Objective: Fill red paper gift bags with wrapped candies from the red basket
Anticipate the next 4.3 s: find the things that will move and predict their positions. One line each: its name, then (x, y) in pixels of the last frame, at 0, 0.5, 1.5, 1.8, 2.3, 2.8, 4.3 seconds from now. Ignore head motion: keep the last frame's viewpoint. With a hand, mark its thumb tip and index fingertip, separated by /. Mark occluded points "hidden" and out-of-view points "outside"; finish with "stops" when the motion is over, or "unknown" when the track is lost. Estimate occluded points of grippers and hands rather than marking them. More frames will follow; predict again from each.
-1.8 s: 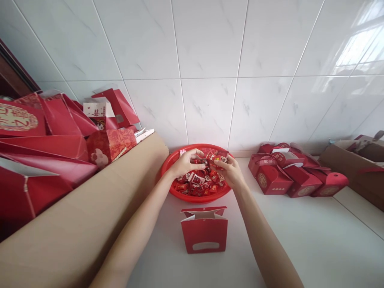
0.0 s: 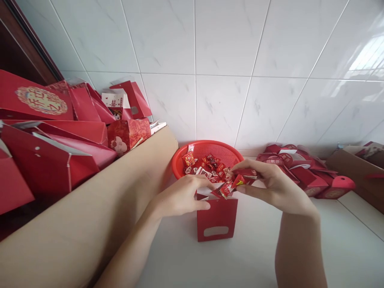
red paper gift bag with window: (217, 216) (222, 215) (219, 206) stops
handful of red wrapped candies: (235, 182) (226, 180) (234, 186) (228, 187) (227, 181) hidden hidden
left hand: (211, 205)/(222, 193) (216, 200)/(221, 191) (219, 215)/(220, 186) (219, 213)/(221, 186) (216, 209)/(216, 180) (217, 208)/(218, 185) (218, 195)/(220, 185)
right hand: (237, 187)/(229, 174) (229, 179)/(222, 171) (225, 194)/(226, 189) (214, 199)/(224, 194) (220, 188)/(225, 189) (222, 186)/(220, 195) (233, 188)/(230, 175)

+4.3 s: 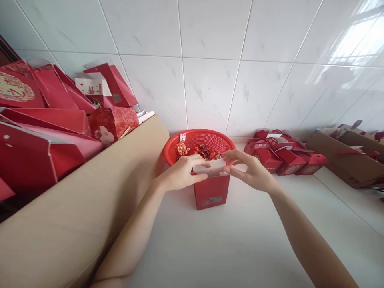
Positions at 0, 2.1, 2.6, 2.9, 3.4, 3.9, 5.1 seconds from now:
red paper gift bag with window: (211, 186) (205, 177) (207, 181) (205, 183) (206, 181) (211, 179) (214, 181)
left hand: (210, 176)/(212, 169) (208, 165)/(215, 162) (208, 175)/(215, 169) (207, 176)/(214, 170) (203, 174)/(213, 155) (199, 174)/(209, 166) (203, 174)/(212, 170)

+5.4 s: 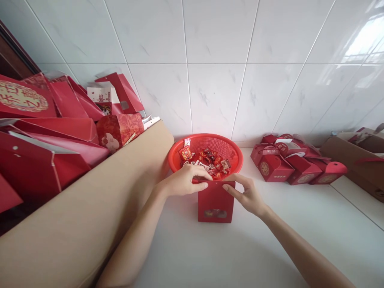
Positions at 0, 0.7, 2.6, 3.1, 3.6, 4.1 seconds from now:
red paper gift bag with window: (216, 202) (258, 200) (352, 179) stops
red paper gift bag with window: (40, 166) (40, 166) (40, 166) (34, 115) (217, 149) (209, 216)
left hand: (207, 185)/(213, 183) (227, 194)/(231, 185) unknown
right hand: (224, 184)/(220, 185) (270, 181)/(266, 181) (45, 172)/(29, 175) (87, 75)/(69, 79) (277, 134)/(270, 133) (199, 228)/(197, 237)

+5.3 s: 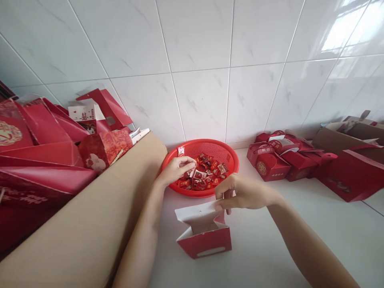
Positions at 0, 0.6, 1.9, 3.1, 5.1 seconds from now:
left hand: (200, 168)/(200, 171) (196, 177)/(193, 175) (205, 182)/(207, 178) (203, 171)/(206, 171) (211, 162)/(206, 161)
right hand: (214, 211)/(229, 212) (208, 154)/(210, 159) (210, 156)/(212, 160) (212, 152)/(212, 157) (213, 152)/(213, 155)

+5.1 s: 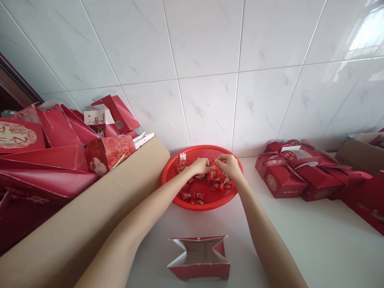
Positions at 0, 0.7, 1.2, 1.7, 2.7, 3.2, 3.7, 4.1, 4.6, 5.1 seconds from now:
left hand: (215, 171)/(209, 170) (211, 189)/(204, 185) (214, 195)/(212, 192) (203, 177)/(198, 175) (209, 170)/(211, 166) (216, 175)/(216, 177) (202, 163)/(208, 162) (212, 173)/(220, 166) (209, 171)/(216, 168) (220, 158)/(221, 150)
right hand: (217, 161)/(216, 165) (217, 160)/(216, 165) (217, 161)/(216, 165) (219, 157)/(218, 161) (219, 157)/(218, 161) (220, 157)/(219, 160) (220, 155)/(219, 159) (220, 156)/(219, 158) (220, 155)/(219, 159) (216, 154)/(218, 154)

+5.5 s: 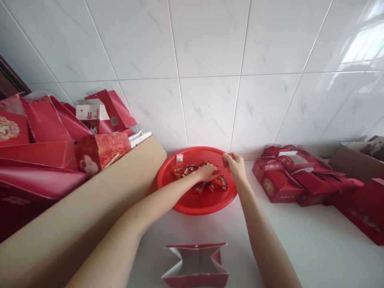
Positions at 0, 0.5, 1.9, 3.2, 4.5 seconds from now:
small bunch of wrapped candies: (227, 158) (225, 161) (223, 161) (219, 160) (219, 159)
left hand: (217, 177)/(217, 177) (216, 180)/(216, 179) (208, 177)/(210, 176) (196, 169)/(196, 167) (202, 161)/(204, 159)
right hand: (222, 152)/(226, 158) (222, 156)/(223, 156) (219, 157)/(224, 156) (216, 158)/(221, 160) (215, 159)/(217, 161)

